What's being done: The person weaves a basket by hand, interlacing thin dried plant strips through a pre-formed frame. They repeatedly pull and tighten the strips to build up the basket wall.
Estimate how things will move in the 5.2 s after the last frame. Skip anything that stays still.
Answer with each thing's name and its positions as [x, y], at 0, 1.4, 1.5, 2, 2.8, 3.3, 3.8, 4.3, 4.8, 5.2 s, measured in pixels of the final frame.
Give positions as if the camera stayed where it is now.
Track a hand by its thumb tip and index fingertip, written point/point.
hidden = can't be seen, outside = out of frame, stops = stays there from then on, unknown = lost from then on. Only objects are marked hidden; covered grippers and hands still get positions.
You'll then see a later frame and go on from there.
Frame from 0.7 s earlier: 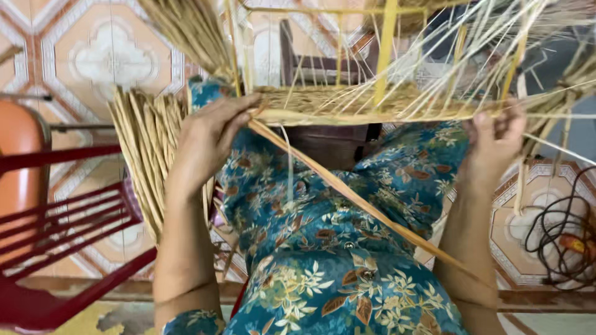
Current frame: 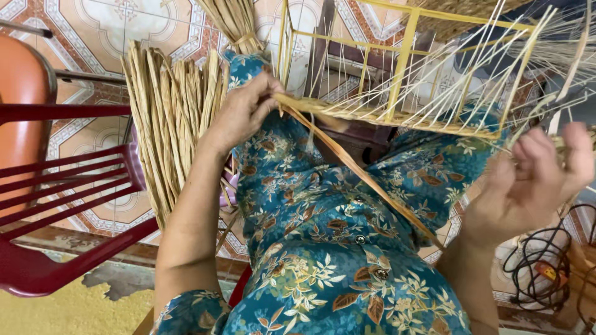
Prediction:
yellow-framed partly woven basket: [399, 70] [402, 66] [403, 66] [403, 65] [403, 61] [405, 58] [408, 60] [407, 62] stops
long orange-brown dried strip: [371, 183] [369, 212] [369, 212] [366, 214] [306, 33] [416, 138] [426, 141] [387, 131] [386, 131] [397, 120]
short pale dried strip: [333, 111] [329, 92] [329, 93] [349, 111] [331, 137] [340, 131] [341, 132] [287, 126] [304, 148] [308, 108]
left hand: [282, 99]/[281, 91] [293, 111]/[300, 90] [293, 106]/[297, 92] [289, 89]/[286, 82] [294, 85]/[293, 85] [295, 88]/[292, 75] [314, 89]/[312, 86] [311, 89]/[310, 87] stops
right hand: [504, 156]/[527, 141] [304, 93]/[310, 92] [304, 94]/[309, 94] [317, 167]/[323, 132] [315, 94]/[302, 89] [354, 99]/[352, 95] [355, 130]/[337, 144] [283, 143]/[276, 149] [301, 113]/[290, 112] [319, 111]/[312, 103]

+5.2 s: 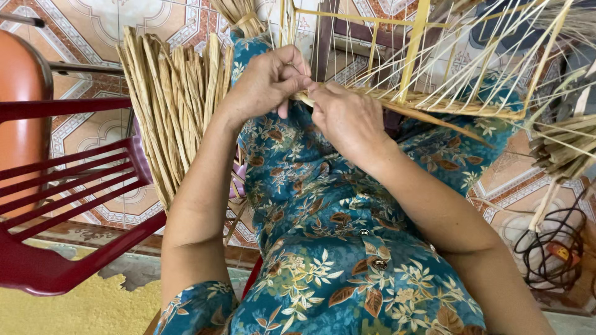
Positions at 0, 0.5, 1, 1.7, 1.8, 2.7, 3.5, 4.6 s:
long orange-brown dried strip: [402, 110] [423, 110] [365, 150] [357, 153] [357, 154] [363, 148] [353, 139] hidden
short pale dried strip: [306, 99] [354, 62] [350, 76] [324, 48] [322, 42] [332, 94] [327, 97] [327, 97]
left hand: [310, 81]/[307, 80] [316, 89]/[316, 87] [312, 96]/[311, 92] [309, 89]/[308, 86] [308, 86]/[307, 84] [322, 79]/[330, 85] [199, 112]/[192, 110] [255, 140]/[251, 126]
right hand: [318, 103]/[311, 93] [347, 90]/[345, 83] [340, 93]/[346, 100] [322, 88]/[319, 83] [322, 77]/[320, 74] [342, 104]/[341, 97] [387, 129]/[380, 116] [310, 129]/[300, 118]

